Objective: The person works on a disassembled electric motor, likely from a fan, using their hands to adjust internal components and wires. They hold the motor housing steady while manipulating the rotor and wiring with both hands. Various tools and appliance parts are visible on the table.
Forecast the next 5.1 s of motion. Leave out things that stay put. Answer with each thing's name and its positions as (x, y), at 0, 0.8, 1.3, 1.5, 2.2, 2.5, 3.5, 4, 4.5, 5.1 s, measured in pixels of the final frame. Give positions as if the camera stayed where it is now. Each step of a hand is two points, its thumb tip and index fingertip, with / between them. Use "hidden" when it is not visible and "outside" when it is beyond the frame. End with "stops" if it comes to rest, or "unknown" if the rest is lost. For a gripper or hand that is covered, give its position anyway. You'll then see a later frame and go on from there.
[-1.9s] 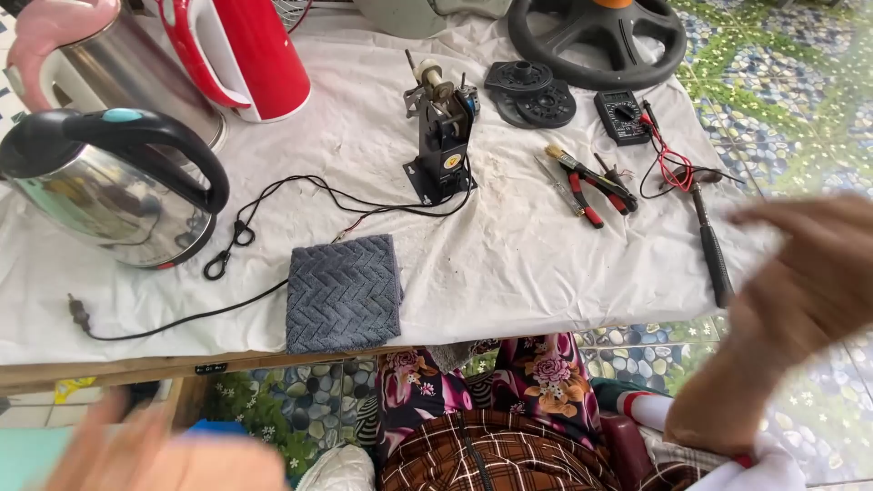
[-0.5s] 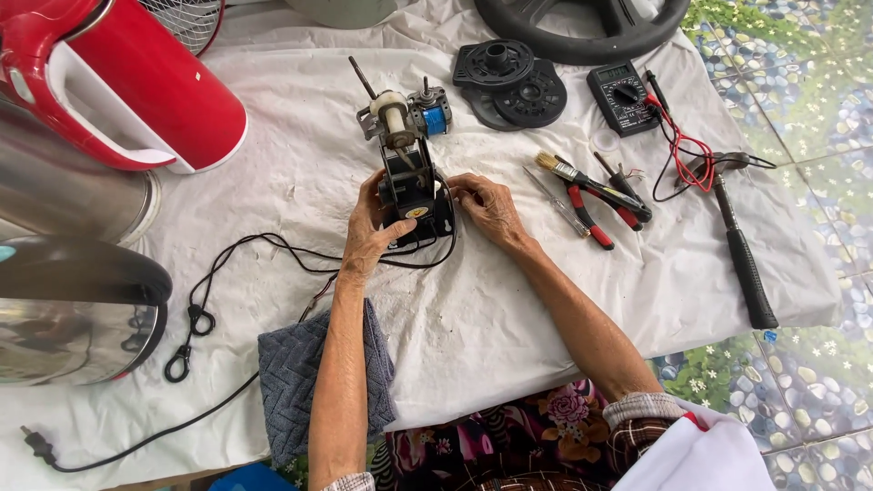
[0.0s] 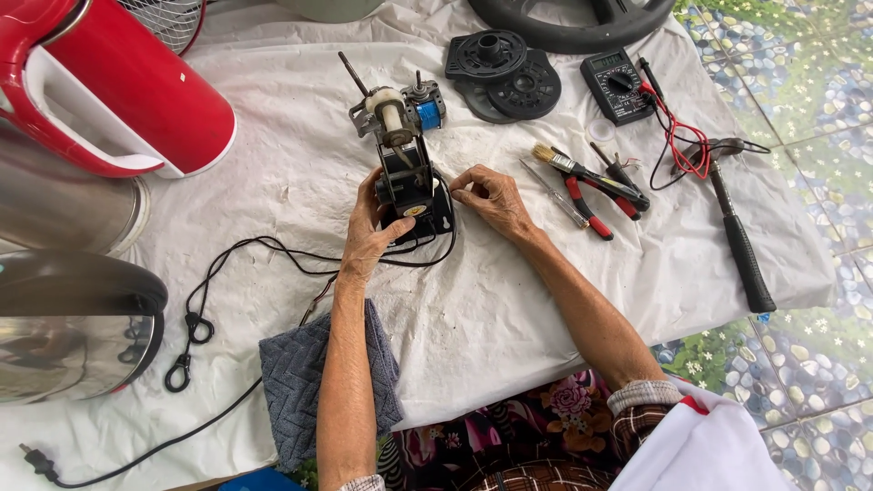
left hand: (419, 219)/(386, 165) (423, 218)/(386, 165) (423, 218)/(387, 165) (422, 218)/(385, 166) (417, 216)/(384, 163) (415, 214)/(401, 174) (399, 204)/(387, 180) (394, 204)/(387, 186) (396, 205)/(387, 187) (388, 200)/(387, 186)
right hand: (453, 191)/(451, 187) (467, 236)/(466, 220) (452, 225)/(456, 213) (449, 207)/(449, 199) (451, 190)/(450, 184) (453, 184)/(453, 187) (449, 187)/(447, 170) stops

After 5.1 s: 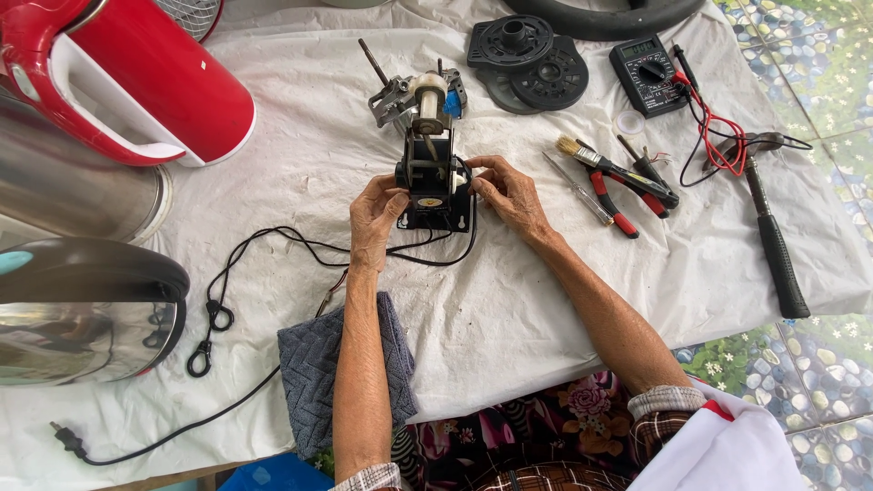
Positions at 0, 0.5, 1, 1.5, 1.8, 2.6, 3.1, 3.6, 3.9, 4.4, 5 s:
left hand: (408, 192)/(407, 176) (409, 192)/(408, 176) (414, 196)/(409, 179) (414, 195)/(410, 178) (413, 194)/(410, 179) (413, 194)/(409, 178) (413, 192)/(412, 180) (418, 189)/(416, 179) (414, 194)/(413, 182) (431, 208)/(416, 183) (443, 219)/(415, 183)
right hand: (474, 179)/(469, 161) (473, 178)/(469, 161) (474, 178)/(470, 161) (474, 178)/(470, 161) (474, 179)/(469, 162) (473, 178)/(469, 163) (469, 189)/(471, 185) (471, 173)/(468, 171) (471, 172)/(466, 170) (472, 175)/(469, 176) (471, 177)/(470, 177)

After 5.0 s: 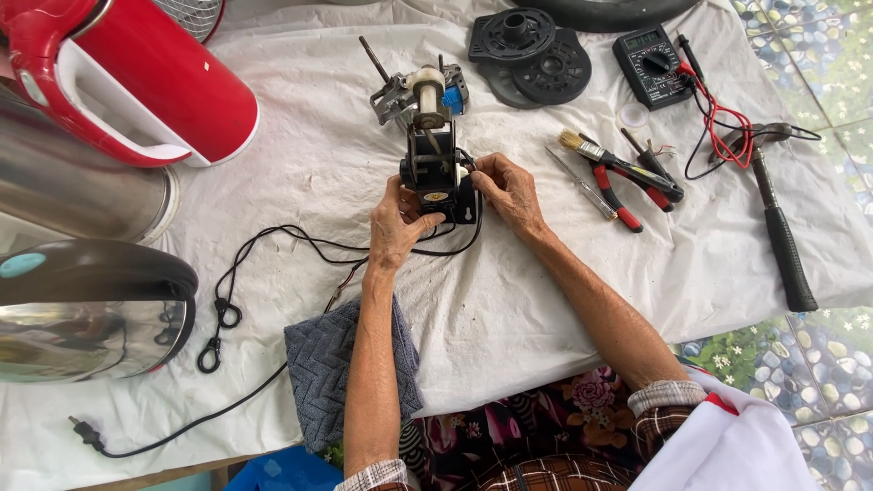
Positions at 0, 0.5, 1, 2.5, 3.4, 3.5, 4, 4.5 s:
left hand: (445, 215)/(417, 179) (427, 217)/(417, 185) (446, 215)/(416, 186) (445, 208)/(418, 191) stops

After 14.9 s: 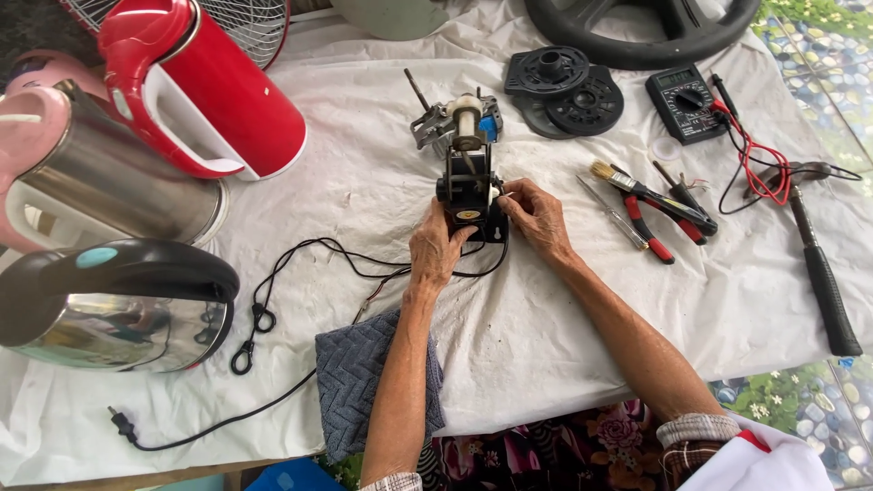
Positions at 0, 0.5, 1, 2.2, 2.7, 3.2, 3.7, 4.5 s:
left hand: (480, 224)/(452, 200) (477, 225)/(451, 197) (476, 223)/(451, 194) (475, 222)/(450, 194) (474, 223)/(450, 200) (474, 222)/(451, 202) (472, 222)/(450, 202) (473, 226)/(449, 225)
right hand: (500, 198)/(499, 191) (500, 198)/(502, 192) (500, 199)/(502, 194) (500, 200)/(502, 196) (499, 201)/(501, 197) (501, 202)/(502, 196) (497, 212)/(499, 199) (496, 210)/(503, 210)

